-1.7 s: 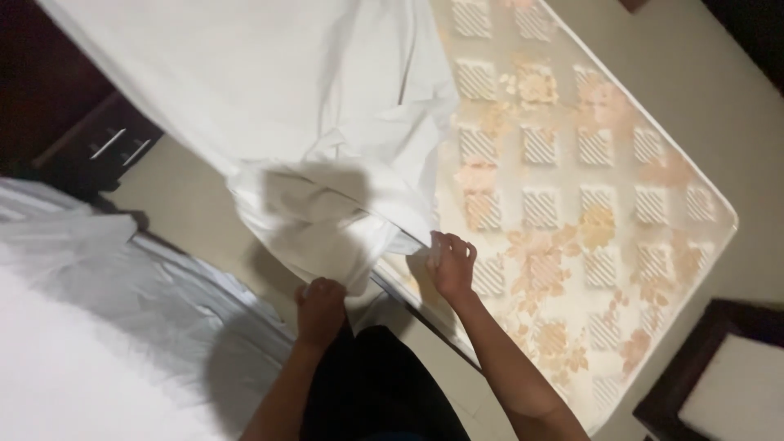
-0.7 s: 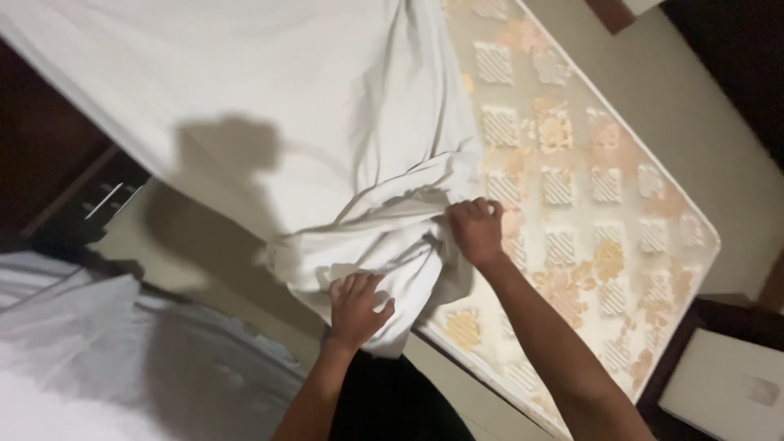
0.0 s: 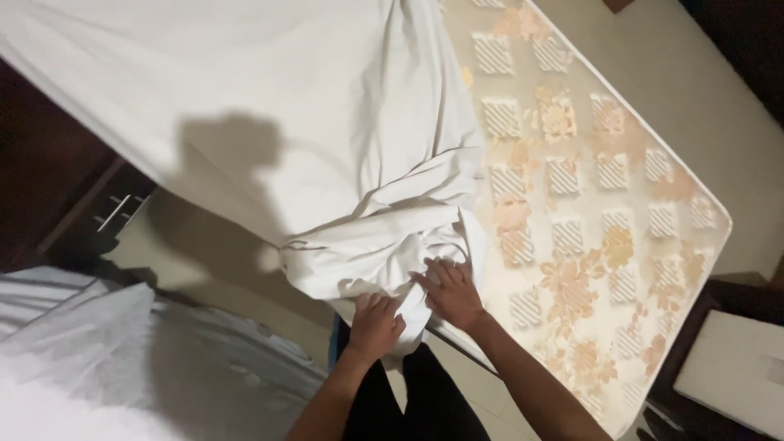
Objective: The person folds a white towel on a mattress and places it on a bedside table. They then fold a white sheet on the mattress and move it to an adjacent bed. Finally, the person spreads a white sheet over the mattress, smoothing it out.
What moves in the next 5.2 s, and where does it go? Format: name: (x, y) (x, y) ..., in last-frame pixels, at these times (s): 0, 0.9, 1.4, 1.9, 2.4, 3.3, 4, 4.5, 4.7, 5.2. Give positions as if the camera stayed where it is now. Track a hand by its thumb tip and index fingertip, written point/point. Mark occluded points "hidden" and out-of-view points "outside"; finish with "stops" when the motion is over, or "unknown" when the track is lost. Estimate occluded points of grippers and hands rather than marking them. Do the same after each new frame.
white bed sheet: (306, 147) (401, 282) (455, 410) outside outside outside outside outside outside (479, 401)
left hand: (399, 316)/(397, 307) (470, 435)/(464, 432) outside outside outside outside outside outside outside outside
right hand: (430, 298)/(414, 273) (493, 386)/(485, 381) outside outside outside outside outside outside outside (583, 427)/(581, 415)

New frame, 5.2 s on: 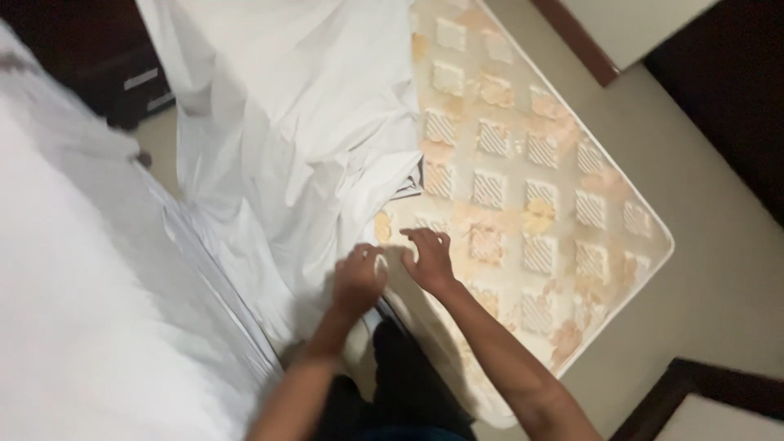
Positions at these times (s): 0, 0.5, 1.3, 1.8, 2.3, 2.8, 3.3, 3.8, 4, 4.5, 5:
white bed sheet: (294, 135) (329, 132) (333, 136) (324, 130) (322, 120) (322, 57) (339, 47) (334, 64) (334, 45) (315, 93) (313, 154)
left hand: (384, 273)/(383, 252) (389, 227)/(378, 206) (373, 200)/(371, 196) (350, 233)/(349, 227) (398, 225)/(370, 198) (369, 161)/(373, 149) (345, 191)/(332, 177) (415, 182)/(411, 179) (388, 167)/(385, 161) (316, 202)/(301, 199) (349, 235)/(331, 232)
right hand: (405, 254)/(402, 235) (423, 215)/(424, 197) (417, 231)/(422, 208) (404, 214)/(409, 180) (408, 195)/(406, 179) (402, 138)/(404, 121) (481, 125)/(475, 125) (442, 155)/(437, 154) (432, 155)/(425, 144) (418, 197)/(413, 183) (413, 247)/(407, 234)

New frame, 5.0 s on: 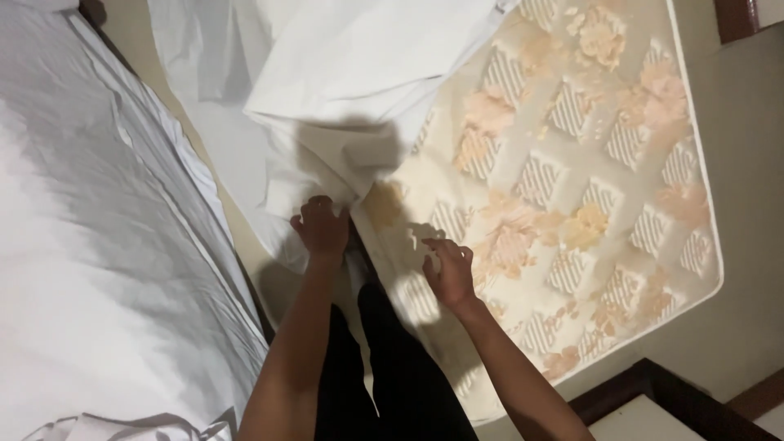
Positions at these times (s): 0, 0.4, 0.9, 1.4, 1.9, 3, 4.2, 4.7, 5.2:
white bed sheet: (318, 80) (315, 82) (316, 90) (333, 82) (347, 60) (296, 280) outside (357, 414) (328, 371)
left hand: (348, 207)/(326, 197) (267, 212)/(273, 226) (268, 208)/(251, 198) (308, 221)/(278, 189) (410, 263)/(391, 222) outside outside outside outside
right hand: (427, 259)/(424, 240) (406, 234)/(405, 215) (392, 158)/(382, 120) (425, 165)/(409, 151) (445, 275)/(431, 260) outside outside outside outside

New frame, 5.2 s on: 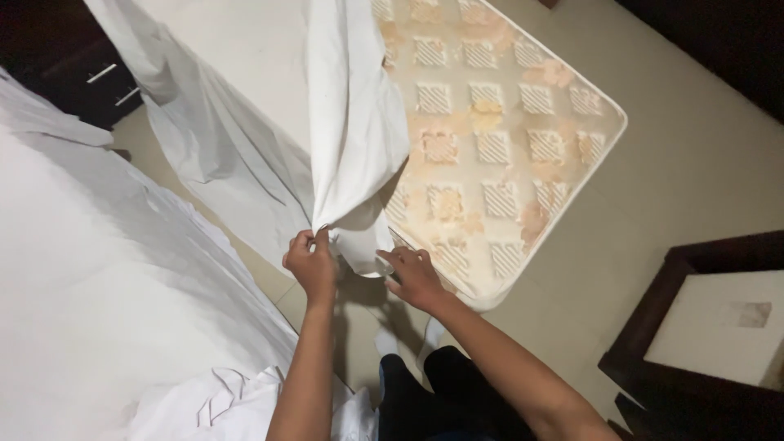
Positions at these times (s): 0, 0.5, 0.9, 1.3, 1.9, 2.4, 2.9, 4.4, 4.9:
white bed sheet: (270, 110) (261, 107) (263, 93) (261, 84) (326, 80) (430, 98) (452, 154) (659, 65) (625, 11)
left hand: (323, 229)/(319, 235) (332, 184)/(331, 190) (352, 158)/(344, 163) (411, 233)/(400, 189) (442, 224)/(446, 215) (560, 249)/(556, 252) (562, 295)/(569, 283) (778, 136)/(781, 130) (753, 42)/(752, 35)
right hand: (388, 284)/(379, 253) (398, 278)/(391, 258) (408, 223)/(402, 211) (411, 221)/(407, 214) (465, 198)/(464, 195) (513, 186)/(507, 180) (623, 224)/(617, 217) (772, 137)/outside (758, 22)/(758, 18)

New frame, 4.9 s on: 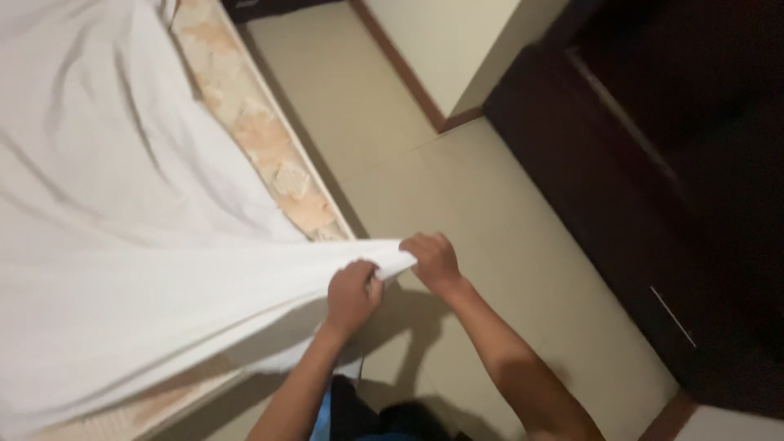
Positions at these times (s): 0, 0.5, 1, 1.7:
white bed sheet: (122, 208) (174, 168) (261, 155) (262, 192)
left hand: (378, 282)/(376, 274) (378, 207)/(375, 199) (411, 190)/(409, 180) (446, 283)/(440, 275)
right hand: (412, 256)/(403, 253) (398, 188)/(390, 189) (417, 133)/(409, 129) (443, 267)/(440, 266)

